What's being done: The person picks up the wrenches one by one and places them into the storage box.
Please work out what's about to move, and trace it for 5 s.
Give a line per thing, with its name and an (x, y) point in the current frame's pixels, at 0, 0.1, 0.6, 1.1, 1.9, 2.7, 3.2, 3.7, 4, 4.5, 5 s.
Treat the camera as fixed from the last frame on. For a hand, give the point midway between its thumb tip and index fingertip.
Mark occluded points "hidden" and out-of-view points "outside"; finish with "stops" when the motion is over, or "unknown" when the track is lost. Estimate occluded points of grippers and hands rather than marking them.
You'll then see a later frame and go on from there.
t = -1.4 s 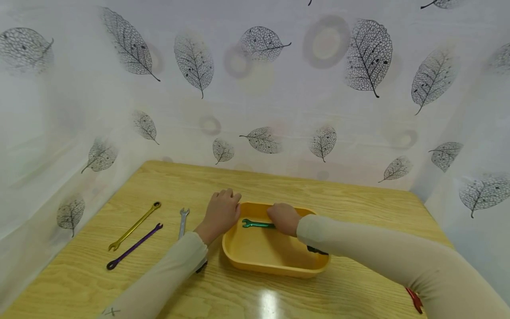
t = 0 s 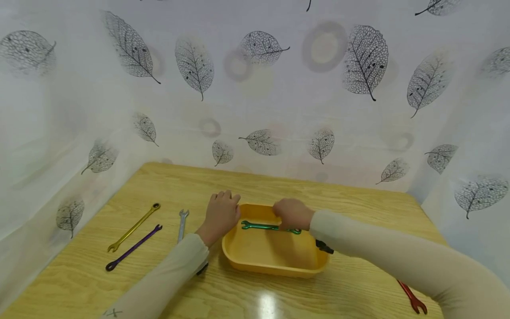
right hand: (279, 224) (279, 223) (285, 216) (295, 216) (325, 210) (365, 221) (373, 230) (373, 242) (373, 247) (374, 252) (376, 258)

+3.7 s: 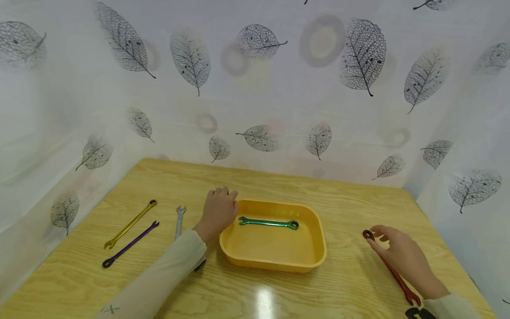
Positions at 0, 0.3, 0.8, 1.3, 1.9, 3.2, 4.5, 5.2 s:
right hand: (369, 237) (369, 242) (370, 247) (371, 252) (377, 253) (382, 262) (385, 266) (386, 266)

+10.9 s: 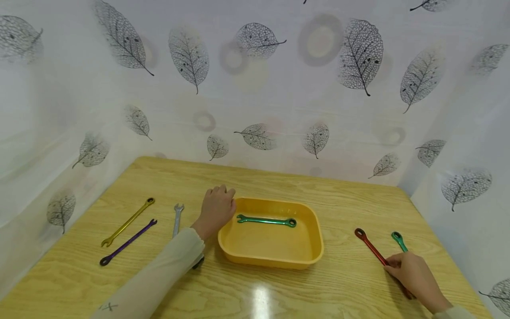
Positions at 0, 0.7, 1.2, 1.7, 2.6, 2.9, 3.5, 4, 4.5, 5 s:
red wrench: (384, 262) (381, 250) (379, 247) (379, 245) (380, 227) (373, 220) (353, 210) (334, 205) (316, 205) (301, 206)
right hand: (385, 268) (388, 261) (388, 256) (388, 253) (390, 237) (382, 230) (362, 218) (344, 213) (327, 212) (311, 212)

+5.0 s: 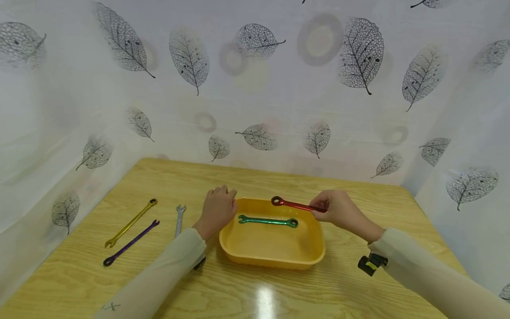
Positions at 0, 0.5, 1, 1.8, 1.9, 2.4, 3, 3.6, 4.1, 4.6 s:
red wrench: (302, 206) (287, 209) (278, 213) (267, 215) (266, 215) (263, 216) (261, 219) stops
right hand: (312, 212) (298, 214) (288, 217) (275, 218) (274, 219) (269, 220) (267, 222) stops

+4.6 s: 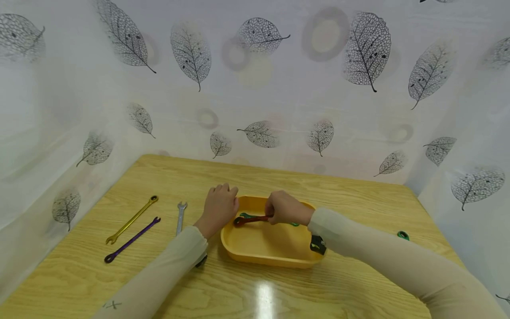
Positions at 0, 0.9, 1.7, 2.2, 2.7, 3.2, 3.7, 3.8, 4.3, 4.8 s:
right hand: (268, 222) (270, 223) (271, 225) (273, 224) (271, 226) (271, 226) (269, 228) (269, 227) (269, 218) (278, 211)

